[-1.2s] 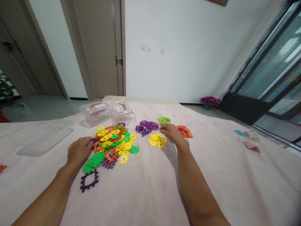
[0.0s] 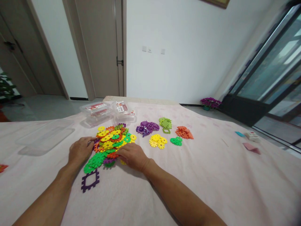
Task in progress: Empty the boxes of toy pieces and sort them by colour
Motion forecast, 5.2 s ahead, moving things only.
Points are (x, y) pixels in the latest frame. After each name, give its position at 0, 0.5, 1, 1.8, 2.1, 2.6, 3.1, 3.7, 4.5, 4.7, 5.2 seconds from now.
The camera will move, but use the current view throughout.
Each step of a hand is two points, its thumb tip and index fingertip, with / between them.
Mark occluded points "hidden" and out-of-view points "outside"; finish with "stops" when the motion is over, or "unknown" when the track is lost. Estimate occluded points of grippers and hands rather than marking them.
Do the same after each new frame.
orange square toy piece: (113, 155) (166, 123) hidden hidden hidden hidden hidden hidden hidden hidden hidden
green snowflake disc: hidden (135, 150) (135, 150) (134, 149) (135, 148) (160, 134) (174, 140) hidden hidden hidden hidden
left hand: (93, 141)/(97, 140) (93, 141)/(97, 140) (93, 141)/(96, 140) (93, 141)/(96, 140) (93, 141)/(96, 140) (93, 141)/(97, 140) (93, 141)/(97, 140) (93, 140)/(97, 140) (93, 141)/(96, 140) (95, 141)/(98, 139) (98, 160)/(94, 154)
right hand: (117, 156)/(117, 156) (167, 123)/(167, 121) unknown

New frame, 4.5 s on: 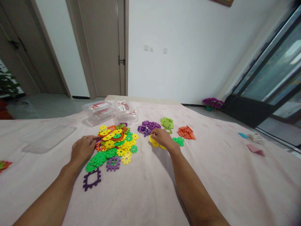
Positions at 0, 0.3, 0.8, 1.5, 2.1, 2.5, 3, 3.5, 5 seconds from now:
left hand: (95, 140)/(98, 139) (97, 140)/(99, 138) (100, 159)/(96, 152) (117, 146)/(116, 133) (118, 140)/(123, 138) (105, 136)/(108, 133) (102, 141)/(101, 135) (98, 140)/(100, 136) (101, 141)/(105, 138)
right hand: (153, 136)/(152, 137) (148, 138)/(146, 139) (136, 151)/(135, 146) unknown

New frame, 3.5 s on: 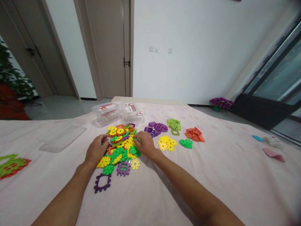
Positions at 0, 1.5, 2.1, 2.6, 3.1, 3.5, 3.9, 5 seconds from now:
green snowflake disc: hidden (139, 136) (138, 137) (142, 131) (183, 141) (184, 144) hidden hidden
right hand: (134, 140)/(133, 139) (159, 124)/(159, 122) (140, 139)/(137, 138) (145, 131)/(142, 129) (188, 139)/(184, 136) (161, 138)/(157, 136) (143, 143)/(143, 142) (136, 154)/(134, 146)

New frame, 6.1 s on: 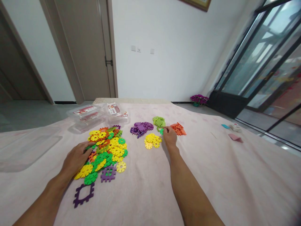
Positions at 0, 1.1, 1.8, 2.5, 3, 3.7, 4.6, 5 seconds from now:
green snowflake disc: (122, 141) (122, 141) (132, 136) (166, 138) hidden hidden hidden hidden
yellow snowflake disc: hidden hidden hidden hidden hidden (119, 151) (150, 133) hidden
right hand: (166, 129)/(163, 128) (127, 144)/(122, 137) (135, 137)/(132, 135) (170, 127)/(168, 127) (144, 132)/(141, 131) (119, 156)/(117, 149) (146, 129)/(145, 132) (126, 159)/(123, 151)

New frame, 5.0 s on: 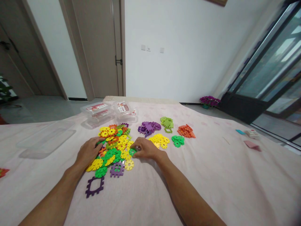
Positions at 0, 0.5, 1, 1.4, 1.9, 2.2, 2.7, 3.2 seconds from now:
green snowflake disc: (133, 152) (140, 140) (175, 139) hidden hidden hidden hidden hidden
left hand: (102, 143)/(104, 140) (102, 143)/(104, 140) (102, 143)/(104, 140) (102, 143)/(104, 140) (102, 143)/(105, 140) (102, 143)/(105, 140) (100, 134)/(101, 133) unknown
right hand: (134, 157)/(131, 149) (140, 142)/(139, 141) (177, 135)/(174, 135) (137, 144)/(135, 143) (113, 164)/(113, 156) (117, 155)/(116, 154) (131, 141)/(130, 136) (130, 141)/(131, 132)

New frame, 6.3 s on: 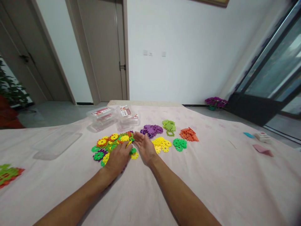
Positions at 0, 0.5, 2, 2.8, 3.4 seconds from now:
heap of mixed-colour toy pieces: (115, 148) (114, 149) (119, 147) (117, 153) (117, 153)
dark purple square frame: hidden (103, 185) (110, 176) stops
left hand: (127, 151)/(131, 149) (112, 176)/(117, 153) (110, 141)/(110, 137) (106, 137)/(110, 132) (105, 139)/(108, 136)
right hand: (146, 133)/(136, 133) (140, 137)/(135, 135) (128, 135)/(129, 132) (135, 141)/(134, 137) (134, 140)/(131, 140)

